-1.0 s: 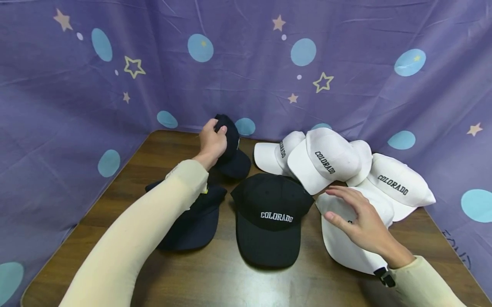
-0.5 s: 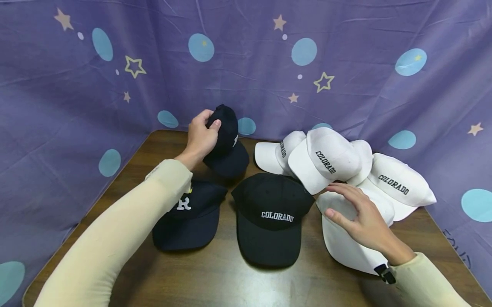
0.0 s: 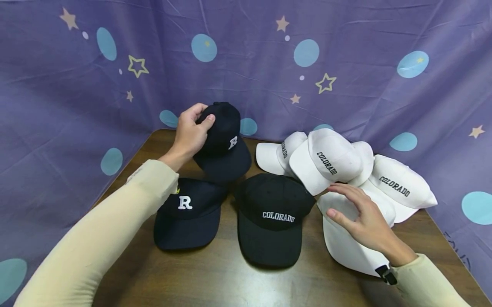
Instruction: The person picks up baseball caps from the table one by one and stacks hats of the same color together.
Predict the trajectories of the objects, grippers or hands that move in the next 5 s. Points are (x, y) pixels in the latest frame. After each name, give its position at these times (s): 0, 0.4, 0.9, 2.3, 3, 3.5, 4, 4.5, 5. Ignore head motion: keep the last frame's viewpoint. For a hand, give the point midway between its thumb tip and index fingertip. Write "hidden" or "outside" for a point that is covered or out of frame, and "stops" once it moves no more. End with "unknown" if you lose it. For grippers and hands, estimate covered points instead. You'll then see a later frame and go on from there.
navy baseball cap with white R: (222, 142) (214, 147) (202, 159) (181, 194) (184, 206) (185, 205) (185, 209) (190, 210) (192, 212)
left hand: (208, 115) (200, 118) (193, 129) (168, 164) (175, 174) (171, 171) (173, 180) (180, 179) (182, 180)
right hand: (322, 200) (322, 201) (317, 204) (311, 205) stops

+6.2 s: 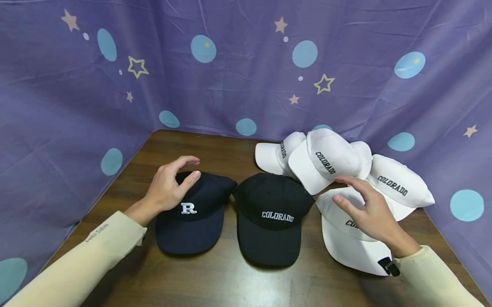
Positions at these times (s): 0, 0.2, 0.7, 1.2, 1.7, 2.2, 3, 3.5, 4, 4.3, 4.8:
left hand: (193, 167) (198, 168) (212, 170) (224, 174) (231, 179) (234, 181) (239, 185) unknown
right hand: (328, 188) (332, 185) (338, 177) (345, 165) (349, 156) (349, 148) (348, 149) (343, 157) (338, 155) (334, 150) (339, 137)

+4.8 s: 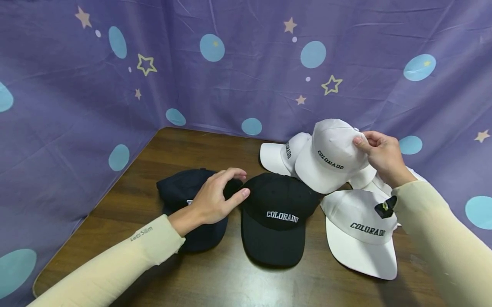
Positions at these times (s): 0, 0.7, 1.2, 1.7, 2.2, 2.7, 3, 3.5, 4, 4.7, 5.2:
white COLORADO baseball cap: (331, 155) (346, 152) (359, 165) (370, 176) (381, 191) (388, 207) (387, 213) (375, 224) (365, 234) (359, 234) (359, 233)
right hand: (346, 139) (371, 129) (382, 138) (394, 148) (405, 161) (410, 174) (406, 181) (391, 194) (376, 200) (364, 199) (364, 196)

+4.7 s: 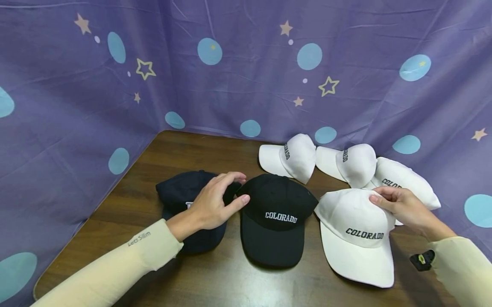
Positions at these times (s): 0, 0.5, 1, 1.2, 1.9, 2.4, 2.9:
right hand: (362, 198) (362, 196) (364, 193) (365, 191) (386, 176) (403, 172) (415, 173)

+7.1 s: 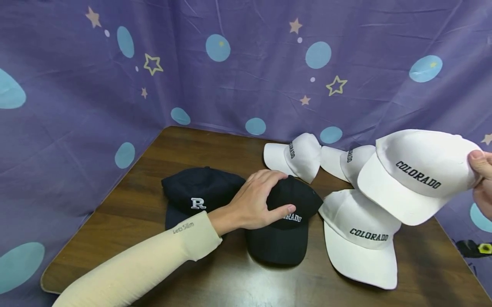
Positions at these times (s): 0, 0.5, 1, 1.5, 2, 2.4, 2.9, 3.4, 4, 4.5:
white COLORADO baseball cap: (416, 174) (403, 188) (387, 206) (376, 221) (366, 237) (365, 237) (364, 236) (364, 241) stops

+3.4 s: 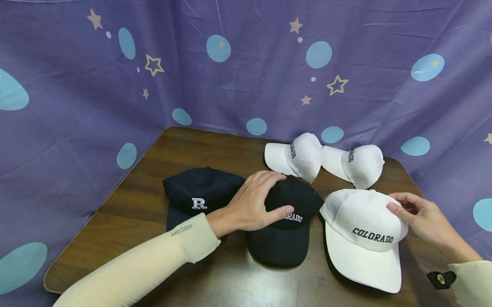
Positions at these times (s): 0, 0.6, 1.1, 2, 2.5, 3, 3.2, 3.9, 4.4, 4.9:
left hand: (283, 193) (281, 192) (277, 191) (263, 184) (260, 185) stops
right hand: (383, 202) (384, 200) (381, 191) (352, 166) (334, 153) (323, 147) (319, 144) (313, 140) (309, 148) (301, 153)

